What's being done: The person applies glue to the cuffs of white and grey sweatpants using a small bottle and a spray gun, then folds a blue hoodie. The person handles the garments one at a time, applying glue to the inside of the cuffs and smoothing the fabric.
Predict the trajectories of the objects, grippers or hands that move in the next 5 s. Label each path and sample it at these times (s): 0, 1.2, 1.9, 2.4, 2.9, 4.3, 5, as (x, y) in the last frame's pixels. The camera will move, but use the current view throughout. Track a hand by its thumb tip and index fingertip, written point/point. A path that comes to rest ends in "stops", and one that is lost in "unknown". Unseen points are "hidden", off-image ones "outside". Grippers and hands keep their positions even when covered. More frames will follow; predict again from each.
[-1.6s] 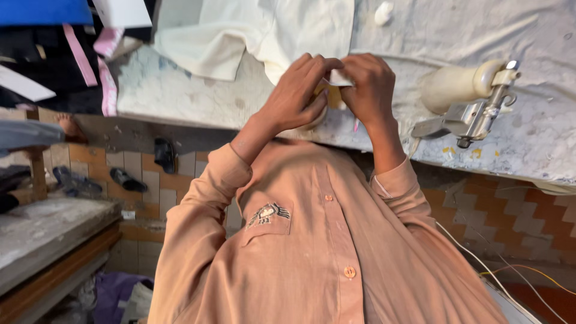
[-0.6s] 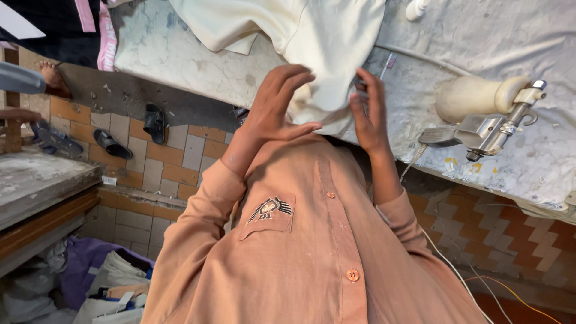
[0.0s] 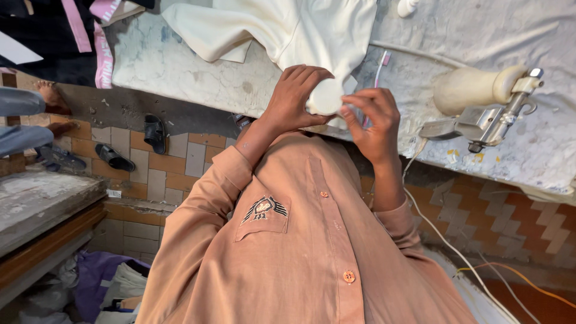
white sweatpants: (297, 31) (289, 43) (285, 45) (286, 43) (290, 48) (288, 44) (273, 40)
left hand: (329, 118)/(330, 76) (322, 120)/(320, 79) (318, 119)/(317, 79) (318, 123)/(319, 81) (323, 124)/(321, 82) (325, 123)/(318, 84) (315, 124)/(311, 86)
right hand: (340, 108)/(345, 101) (317, 114)/(329, 114) (322, 119)/(321, 117) (342, 110)/(352, 113) (324, 120)/(325, 118) (319, 116)/(323, 116) (317, 118)/(320, 111)

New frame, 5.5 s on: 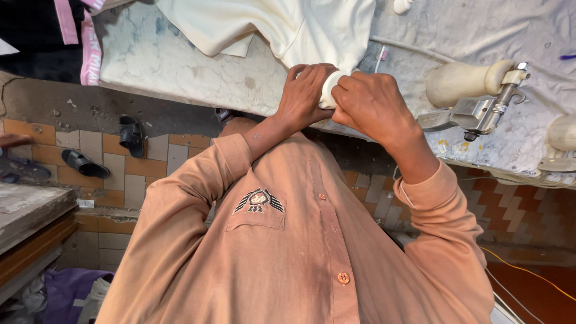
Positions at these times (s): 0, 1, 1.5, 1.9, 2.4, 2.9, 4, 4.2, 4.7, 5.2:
white sweatpants: (299, 29) (294, 20) (301, 20) (303, 21) (333, 18) (331, 20) (335, 30) (338, 25) (331, 24) (342, 42)
left hand: (337, 110)/(336, 71) (335, 110)/(332, 70) (337, 112)/(336, 70) (338, 113)/(339, 70) (340, 70)/(343, 49) (360, 67)/(358, 67) (320, 77)/(326, 57) (341, 79)/(324, 50) (332, 82)/(299, 59) (345, 103)/(327, 73)
right hand: (339, 105)/(348, 101) (339, 102)/(343, 99) (341, 106)/(352, 100) (440, 43)/(440, 40) (393, 124)/(392, 118) (366, 105)/(373, 95) (377, 107)/(379, 99) (393, 86)/(395, 68) (379, 74)/(376, 81) (380, 84)/(383, 87)

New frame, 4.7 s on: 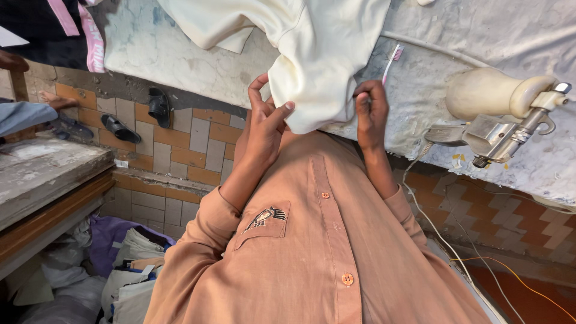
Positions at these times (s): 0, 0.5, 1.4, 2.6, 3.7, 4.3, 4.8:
white sweatpants: (304, 38) (320, 54) (296, 57) (294, 10) (290, 27) (283, 23) (282, 20)
spray gun with plastic tank: (500, 112) (500, 112) (500, 112) (500, 112) (312, 188) (312, 196) (305, 191)
left hand: (294, 103)/(269, 74) (315, 121)/(300, 88) (346, 128)/(340, 89) (329, 104)/(336, 69) (316, 116)/(335, 88) (311, 112)/(331, 82) (311, 110)/(331, 79)
right hand: (358, 91)/(357, 96) (365, 98)/(368, 100) (322, 125)/(349, 92) (432, 146)/(481, 162) (301, 211)/(312, 206) (294, 216)/(306, 210) (289, 211)/(310, 203)

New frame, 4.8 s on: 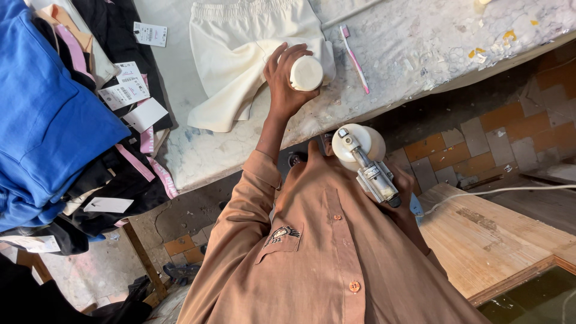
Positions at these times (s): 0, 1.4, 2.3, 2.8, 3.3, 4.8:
spray gun with plastic tank: (367, 164) (369, 171) (377, 162) (371, 152) stops
left hand: (316, 92)/(310, 57) (316, 86)/(306, 55) (282, 85)/(292, 86) (289, 85)/(293, 79) (283, 88)/(288, 82) (312, 69)/(285, 44)
right hand: (363, 183)/(376, 164) (365, 188)/(375, 174) (368, 180)/(380, 167) (368, 173)/(380, 159) stops

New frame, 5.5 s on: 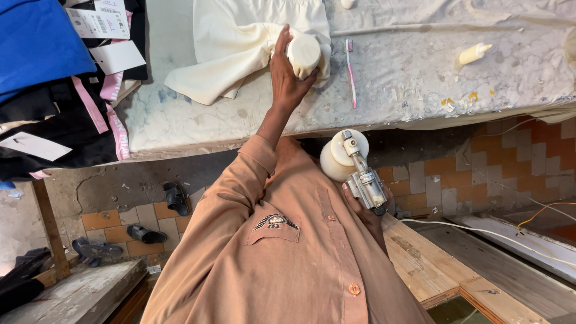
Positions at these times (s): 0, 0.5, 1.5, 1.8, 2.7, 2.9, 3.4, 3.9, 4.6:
spray gun with plastic tank: (356, 171) (359, 172) (355, 173) (361, 170) (355, 161) (357, 160) (357, 165) (357, 170) (440, 65)
left hand: (319, 72)/(287, 32) (321, 71)/(275, 43) (321, 81)/(273, 51) (319, 83)/(278, 47) (323, 64)/(304, 32) (321, 65)/(301, 32) (321, 65)/(301, 31) (320, 67)/(299, 33) (277, 61)/(283, 75)
right hand: (346, 188)/(359, 176) (349, 192)/(363, 180) (348, 193)/(362, 180) (348, 192)/(361, 180) (353, 190)/(366, 179) (352, 189)/(365, 177) (350, 187)/(364, 176) (349, 186)/(362, 175) (417, 75)/(441, 77)

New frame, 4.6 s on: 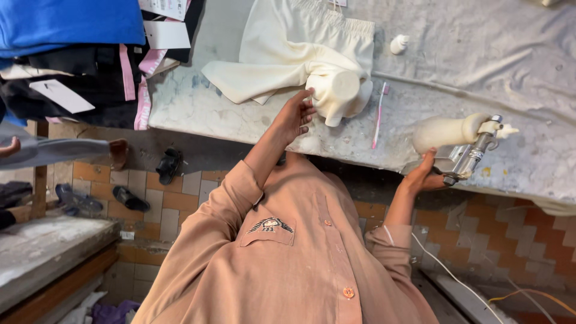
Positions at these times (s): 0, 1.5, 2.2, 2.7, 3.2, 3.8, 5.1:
white sweatpants: (304, 59) (305, 56) (305, 53) (301, 27) (297, 61) (299, 52) (282, 15)
spray gun with plastic tank: (461, 144) (462, 110) stops
open beige plastic jar: hidden hidden hidden (332, 84) (390, 131) (401, 134) (401, 134)
left hand: (309, 90)/(310, 104) (307, 102)/(303, 74) (319, 110)/(305, 69) (286, 33)/(294, 15) (271, 128)/(269, 113) outside outside
right hand: (436, 146)/(458, 154) (367, 108)/(355, 110) (388, 97)/(391, 92) (326, 95)/(368, 52) (384, 125)/(430, 128) (403, 123)/(431, 131) outside

